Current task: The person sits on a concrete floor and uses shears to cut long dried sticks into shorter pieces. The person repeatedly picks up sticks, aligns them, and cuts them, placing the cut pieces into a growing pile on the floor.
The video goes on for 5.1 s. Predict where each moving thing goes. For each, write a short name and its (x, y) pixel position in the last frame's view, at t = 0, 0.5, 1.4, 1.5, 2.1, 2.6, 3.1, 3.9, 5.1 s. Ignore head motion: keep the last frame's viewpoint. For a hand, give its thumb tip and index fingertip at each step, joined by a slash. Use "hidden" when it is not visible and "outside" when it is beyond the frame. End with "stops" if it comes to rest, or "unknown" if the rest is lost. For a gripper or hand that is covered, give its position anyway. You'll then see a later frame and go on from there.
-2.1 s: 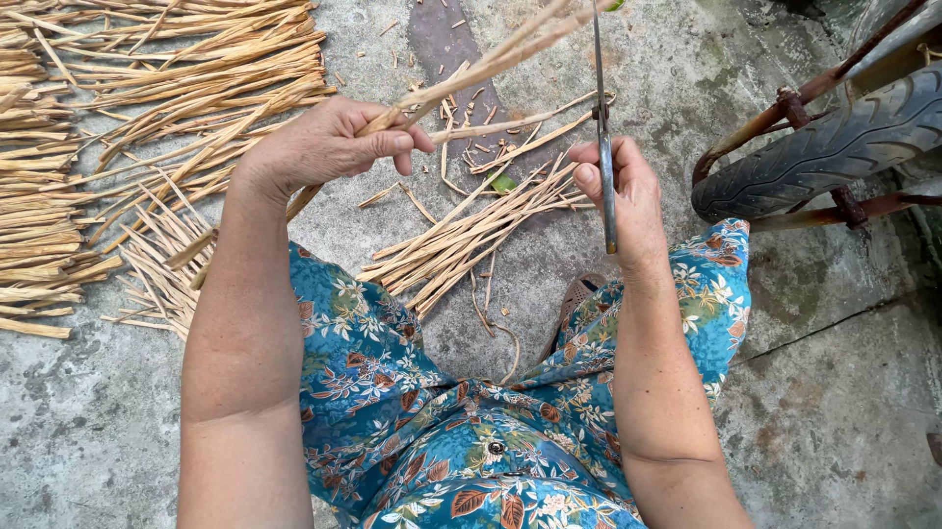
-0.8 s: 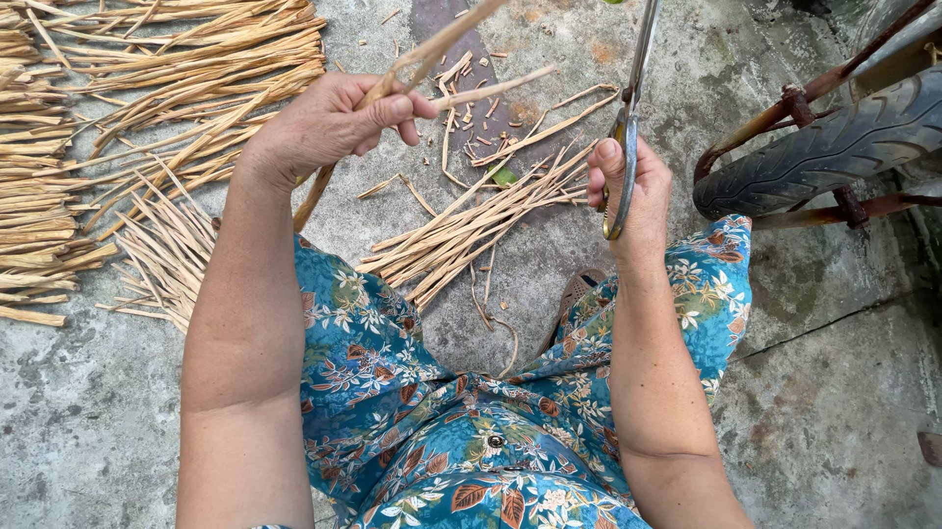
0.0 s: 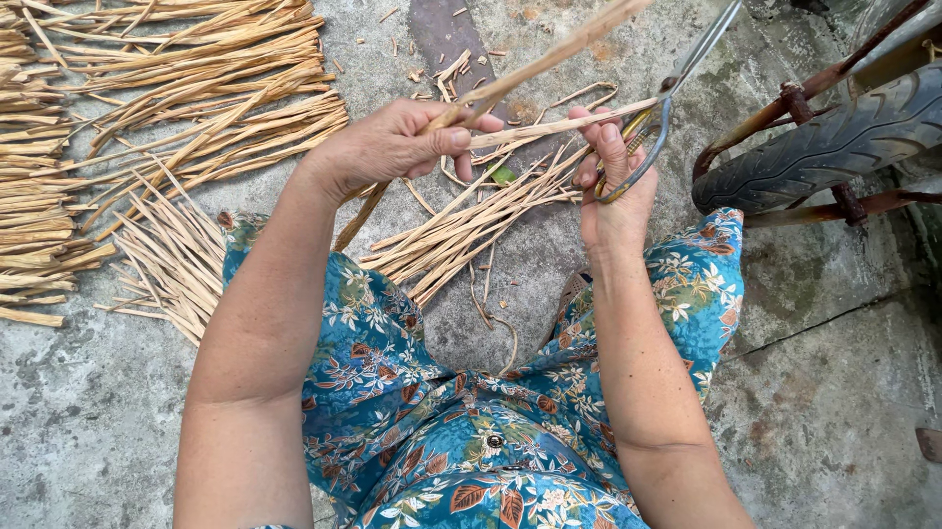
metal shears: (665, 93) (696, 89) (766, 103) (757, 101) (670, 131) (668, 162) (678, 157) (699, 151) (652, 114)
small bunch of long dried stalks: (439, 125) (482, 178) (296, 80) hidden hidden hidden hidden hidden hidden
left hand: (468, 140)/(494, 129) (514, 196)/(504, 199) (333, 70)/(321, 70) (293, 60)/(289, 68) (146, 274)/(139, 275) (263, 353)/(215, 358) (350, 227)/(350, 213) (455, 210)/(453, 192) (408, 276)/(401, 258)
right hand: (609, 128)/(602, 115) (626, 125)/(632, 108) (763, 99)/(730, 101) (751, 96)/(719, 100) (672, 107)/(666, 116) (676, 144)/(676, 143) (672, 164)/(655, 165) (705, 190)/(677, 198) (646, 161)/(624, 169)

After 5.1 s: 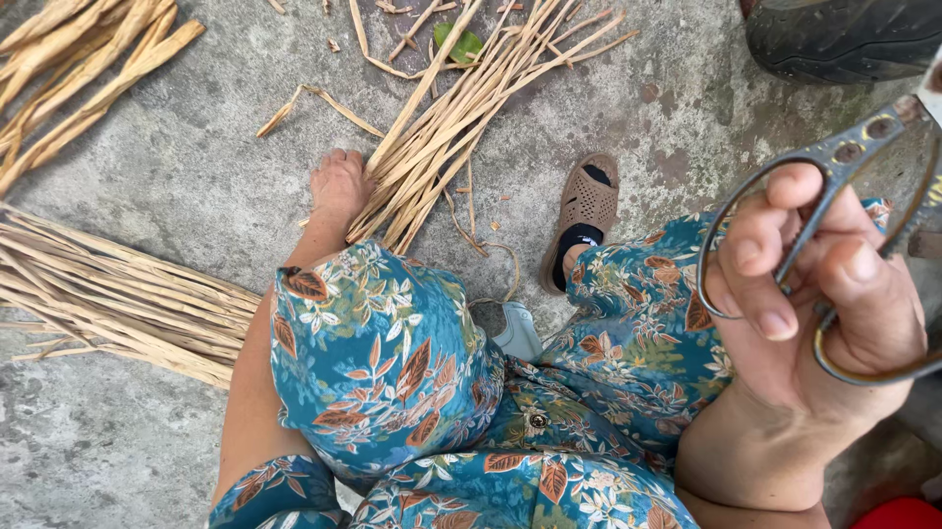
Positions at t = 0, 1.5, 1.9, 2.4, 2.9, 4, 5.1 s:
metal shears: (898, 121) (643, 92) (590, 83) (631, 76) (547, 50) (423, 228) (596, 103)
thicker bunch of long dried stalks: hidden (202, 97) (321, 46) (341, 37) outside (169, 39) (294, 126)
left hand: (374, 184)/(357, 160) outside outside (323, 3)/outside (454, 32)/outside outside (403, 100)/(396, 63)
right hand: (865, 259)/(793, 226) (544, 194)/(529, 159) (498, 173)/(481, 135) (532, 152)/(493, 93) (457, 166)/(462, 113) (437, 263)/(440, 247) (547, 206)/(572, 148)

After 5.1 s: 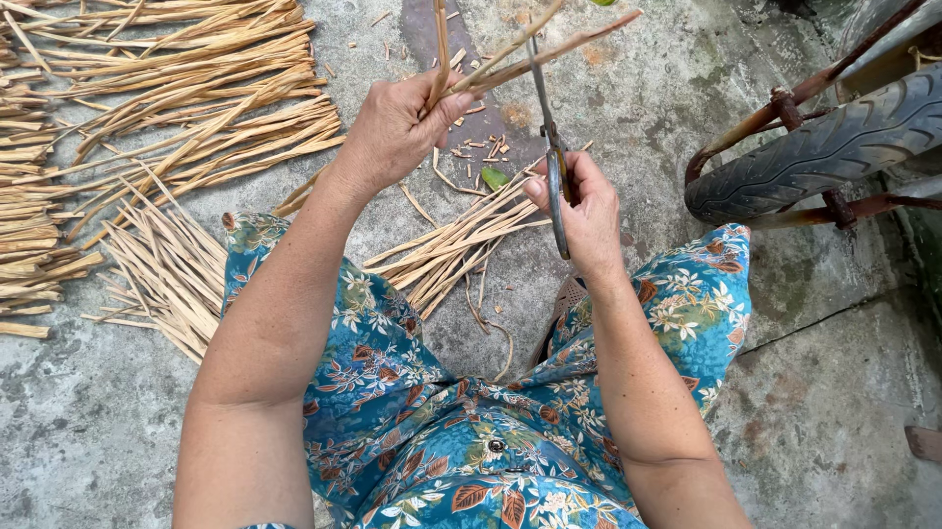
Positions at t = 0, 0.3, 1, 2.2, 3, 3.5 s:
metal shears: (551, 137) (557, 132) (553, 135) (589, 122) (539, 149) (573, 138)
thicker bunch of long dried stalks: (419, 110) (427, 115) (423, 117) (391, 108) (410, 116) (420, 136)
left hand: (466, 101)/(465, 101) (471, 112)/(466, 112) (463, 120)/(459, 111) (432, 105)/(432, 102) (444, 123)/(433, 113) (446, 144)/(444, 128)
right hand: (525, 181)/(543, 173) (533, 179)/(548, 184) (528, 184)/(552, 193) (552, 166)/(559, 180) (520, 197)/(543, 200) (546, 186)/(568, 179)

